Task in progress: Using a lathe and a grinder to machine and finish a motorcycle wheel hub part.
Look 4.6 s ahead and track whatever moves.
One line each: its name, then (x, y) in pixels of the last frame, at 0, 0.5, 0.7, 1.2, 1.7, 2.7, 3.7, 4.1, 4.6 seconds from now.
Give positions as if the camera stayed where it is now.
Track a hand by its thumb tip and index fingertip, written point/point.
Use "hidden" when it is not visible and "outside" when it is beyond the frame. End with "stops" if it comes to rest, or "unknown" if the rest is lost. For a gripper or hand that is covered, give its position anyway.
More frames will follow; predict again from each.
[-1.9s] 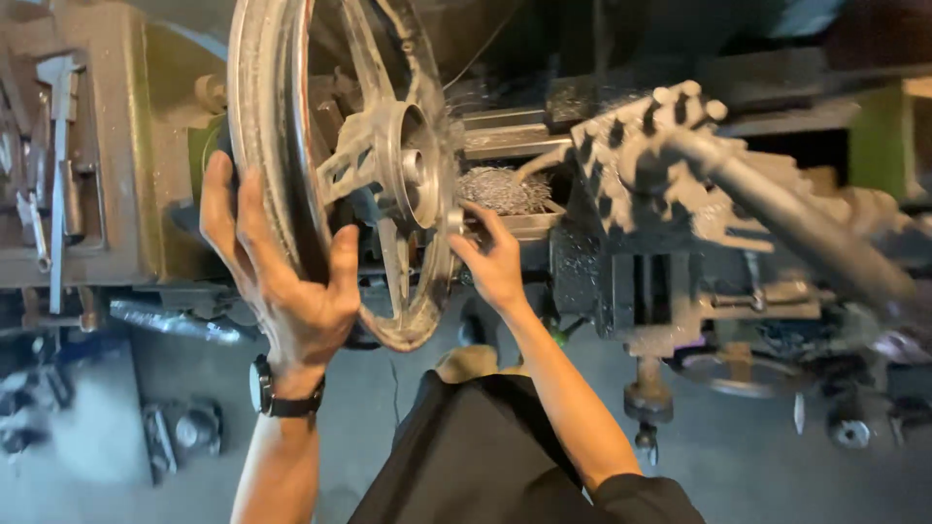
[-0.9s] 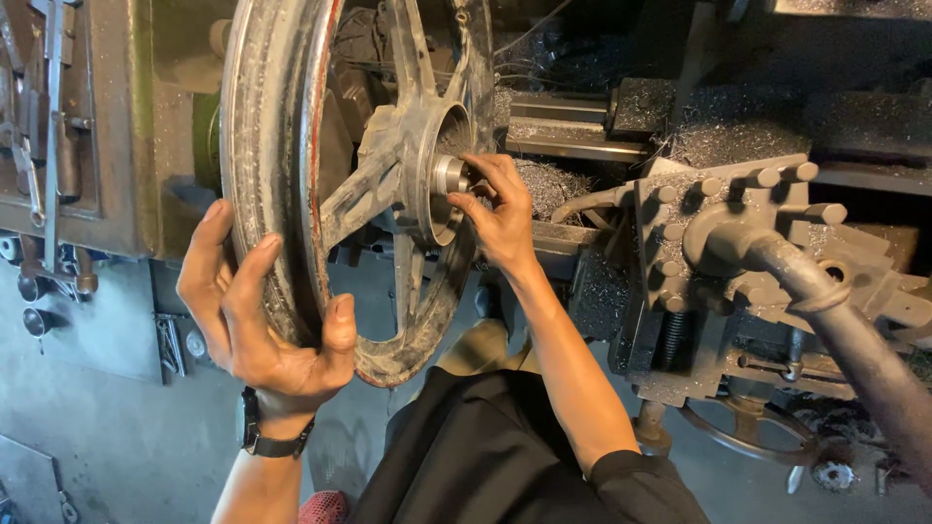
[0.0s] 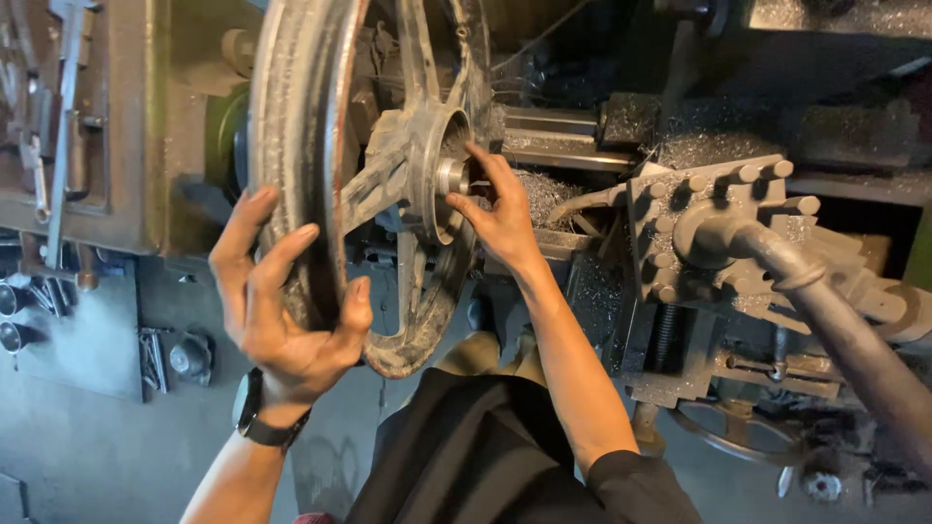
small steel bushing ring: (451, 176) (478, 275) (496, 334) (552, 405) (901, 327) hidden hidden hidden hidden
grey alloy motorcycle wheel: (379, 167) (388, 183) (460, 248) stops
large carriage handwheel: (737, 431) (737, 431) (737, 431) (737, 431) (737, 431) hidden (727, 409) (744, 436) (710, 409)
cross-slide crank with round dial: (647, 437) (647, 437) (647, 437) (647, 437) (647, 437) (647, 437) (647, 437) (638, 452) (648, 456)
lathe carriage with tool post: (702, 288) (702, 288) (702, 288) (702, 288) (702, 288) (702, 288) (702, 288) (719, 305) (675, 256)
lathe start-stop lever: (273, 305) (273, 305) (273, 305) (273, 305) (273, 305) (297, 277) hidden hidden hidden
dark round lathe chuck: hidden (255, 165) (260, 186) (260, 186) hidden hidden hidden hidden hidden
left hand: (364, 276)/(305, 226) (369, 280)/(298, 243) (378, 360)/(343, 350) (540, 434)/(540, 420) (630, 450)/(640, 446) (288, 278)/(307, 291) (591, 464)/(579, 437) (630, 463)/(625, 452) (671, 500)/(635, 481)
right hand: (444, 200)/(460, 149) (463, 296)/(489, 254) (483, 360)/(520, 303) (538, 431)/(576, 386) (842, 326)/(909, 311) (417, 220)/(439, 209) (818, 457)/(794, 467) (713, 422)/(698, 433) (734, 419)/(726, 419)

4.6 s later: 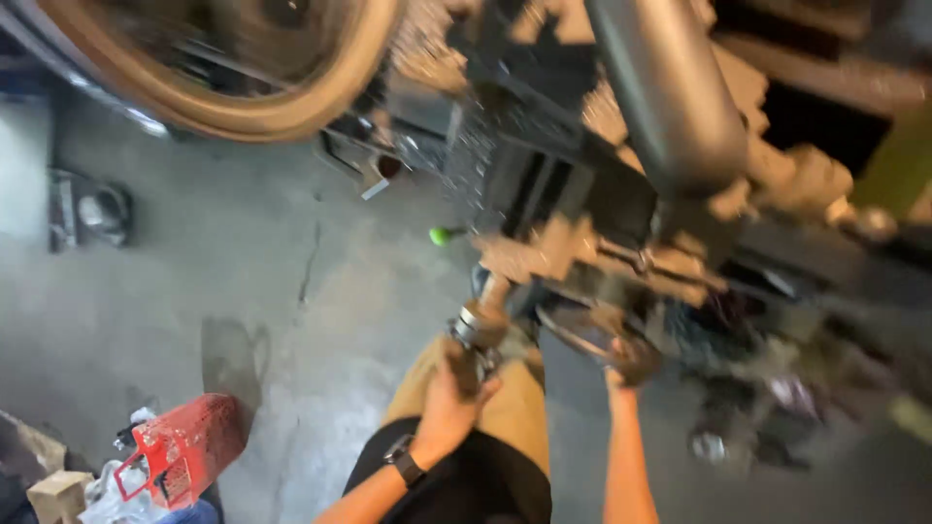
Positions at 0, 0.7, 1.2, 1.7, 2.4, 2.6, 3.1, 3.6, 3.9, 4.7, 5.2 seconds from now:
large carriage handwheel: (597, 338) (590, 331) (568, 316) (573, 316) (571, 316) (568, 318) (563, 315) (554, 325) (546, 325) (557, 337) (555, 336)
cross-slide crank with round dial: (478, 333) (472, 324) (448, 308) (452, 310) (451, 308) (450, 308) (453, 299) (446, 312) (446, 305) stops
lathe carriage with tool post: (582, 146) (563, 128) (527, 107) (536, 103) (533, 96) (529, 95) (530, 85) (531, 117) (534, 127) (533, 145) (529, 143)
left hand: (493, 384)/(467, 365) (457, 349)/(464, 343) (441, 347)/(433, 329) (426, 334)/(429, 324) (424, 323)/(417, 284) (432, 329)/(433, 297) (424, 344)/(427, 343) (415, 355)/(417, 350) (442, 321)/(452, 305) (449, 320)/(451, 319) (455, 323)/(446, 315)
right hand: (616, 349)/(611, 350) (591, 380)/(596, 376) (547, 344)/(537, 352) (564, 315)/(568, 316) (606, 357)/(589, 360) (597, 356)/(581, 359) (616, 343)/(632, 334) (585, 350)/(599, 336) (549, 340)/(581, 322) (509, 321)/(542, 312) (547, 327)/(560, 321)

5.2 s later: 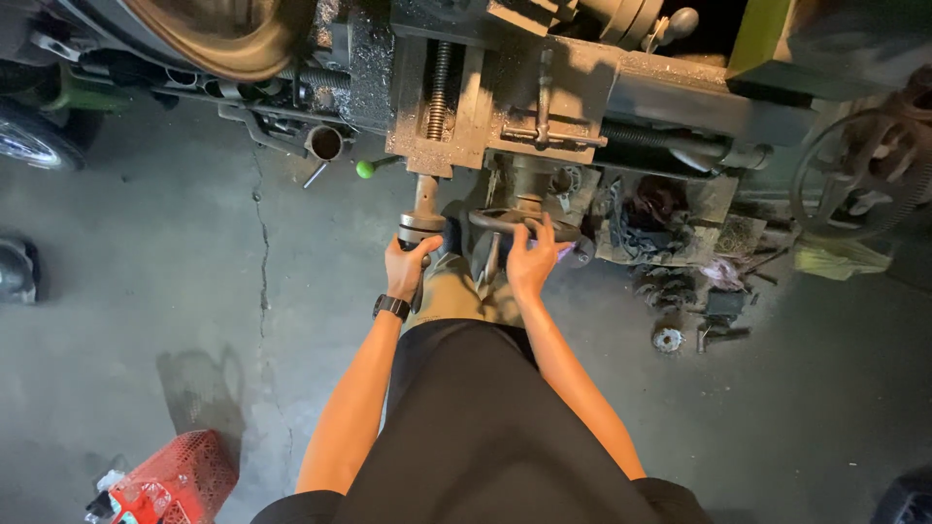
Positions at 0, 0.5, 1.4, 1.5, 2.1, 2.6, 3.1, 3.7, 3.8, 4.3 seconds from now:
lathe carriage with tool post: (473, 44) (471, 44) (471, 43) (468, 42) (461, 45) (453, 40) (460, 35) (466, 43) stops
left hand: (437, 238)/(426, 236) (439, 238)/(421, 237) (441, 241)/(415, 236) (441, 241)/(415, 236) (439, 239)/(414, 237) (441, 242)/(415, 238) (443, 239)/(406, 233) (523, 225)/(499, 235) (523, 220)/(495, 230) (499, 216)/(501, 232)
right hand: (517, 224)/(527, 219) (540, 209)/(556, 211) (562, 219)/(563, 210) (563, 220)/(563, 210) (569, 223)/(565, 207) (568, 220)/(561, 221) (572, 232)/(562, 229) (530, 240)/(552, 241) (527, 238)/(549, 238) (544, 241)/(556, 231)

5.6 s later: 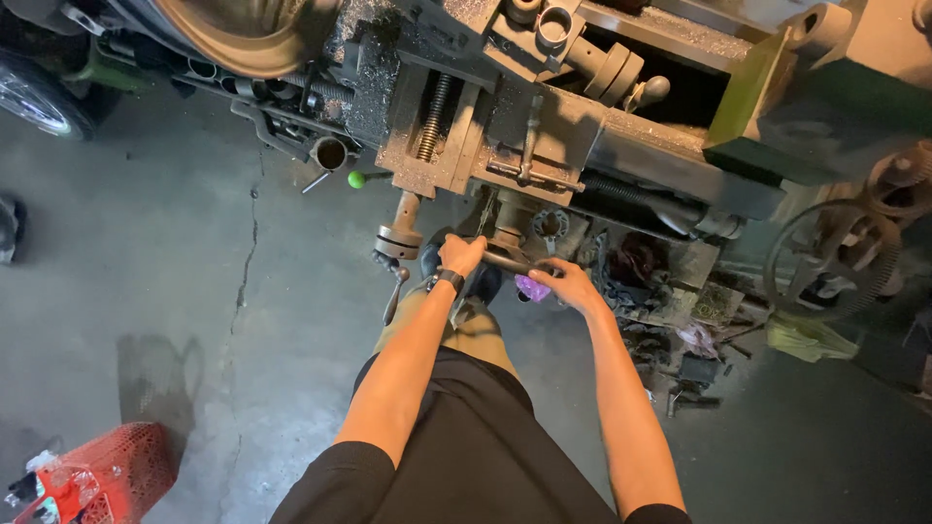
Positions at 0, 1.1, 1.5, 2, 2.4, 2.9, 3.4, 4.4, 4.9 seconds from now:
left hand: (481, 240)/(452, 241) (479, 241)/(449, 229) (481, 249)/(456, 233) (442, 272)/(431, 244) (428, 281)/(370, 247) (407, 286)/(382, 255) (403, 286)/(386, 258) stops
right hand: (529, 274)/(537, 260) (498, 263)/(520, 273) (489, 262)/(517, 264) (483, 259)/(517, 275) (476, 256)/(513, 263) (470, 253)/(506, 260) (467, 251)/(502, 258) (461, 249)/(498, 252) (459, 247)/(496, 251)

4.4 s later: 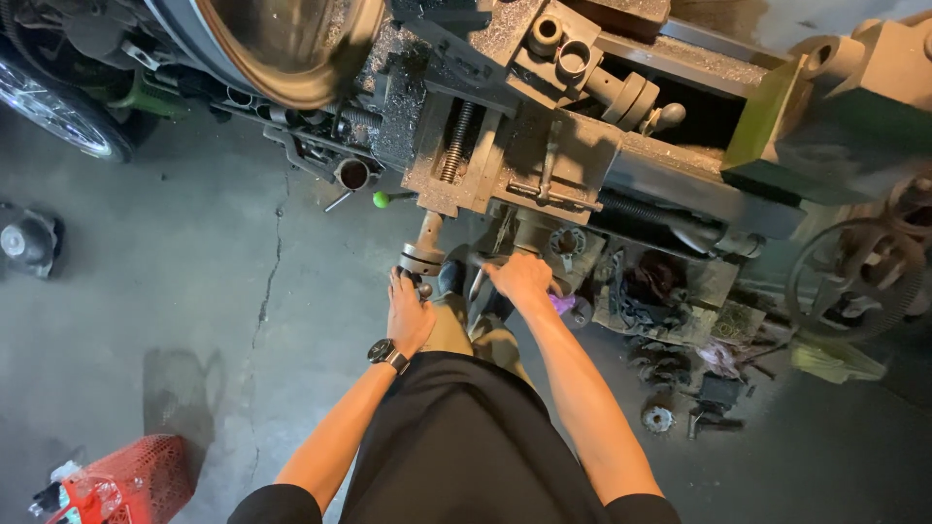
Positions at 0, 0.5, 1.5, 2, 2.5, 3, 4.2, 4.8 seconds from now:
large carriage handwheel: (508, 266) (509, 266) (509, 264) (512, 264) (512, 266) (520, 282) (538, 281) (545, 275)
cross-slide crank with round dial: (421, 262) (420, 261) (420, 263) (418, 262) (420, 264) (473, 277) stops
lathe carriage with tool post: (492, 89) (493, 88) (490, 84) (493, 82) (494, 82) (493, 93) (505, 79) (528, 68)
left hand: (424, 303)/(409, 276) (425, 301)/(409, 276) (430, 284)/(425, 290) (395, 270)/(431, 292) (414, 304)/(409, 276) (475, 296)/(467, 262) (530, 303)/(531, 291) (435, 244)/(442, 238)
right hand: (480, 265)/(516, 268) (478, 263)/(514, 268) (477, 261)/(514, 267) (478, 261)/(514, 267) (482, 266)/(517, 270) (575, 282)/(574, 276) (577, 329)/(566, 336) (552, 285)/(536, 282)

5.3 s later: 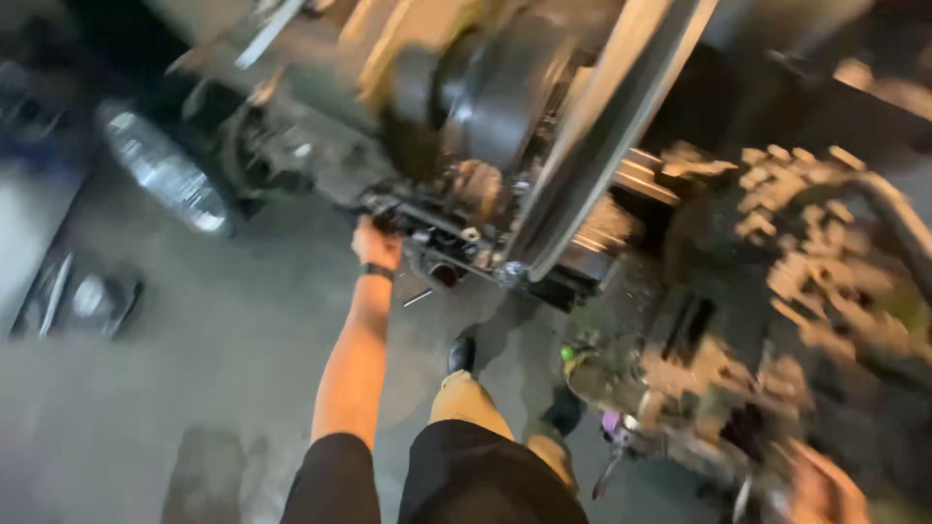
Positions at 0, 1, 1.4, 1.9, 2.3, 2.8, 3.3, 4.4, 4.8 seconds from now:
small steel bushing ring: (830, 311) (861, 338) (764, 450) (726, 461) (720, 464) (746, 459) (685, 380) (644, 262) (619, 194)
large carriage handwheel: (648, 441) (648, 441) (648, 441) (661, 437) (673, 442) (726, 468) stops
lathe carriage with tool post: (735, 291) (735, 291) (735, 291) (653, 249) (656, 260) (765, 305) stops
lathe start-stop lever: (376, 223) (354, 224) (354, 224) (354, 224) (354, 224) (354, 224) (354, 224) hidden hidden
dark round lathe chuck: (502, 99) (502, 99) (502, 99) (502, 99) (502, 99) (502, 99) (502, 99) (485, 102) (466, 78)
left hand: (365, 214)/(378, 216) (751, 409)/(752, 392) (750, 469)/(798, 448) (734, 490)/(757, 460) (720, 480)/(741, 448) (740, 477)/(753, 437) (693, 407)/(704, 369) (507, 9)/(514, 11) (520, 6)/(526, 4)

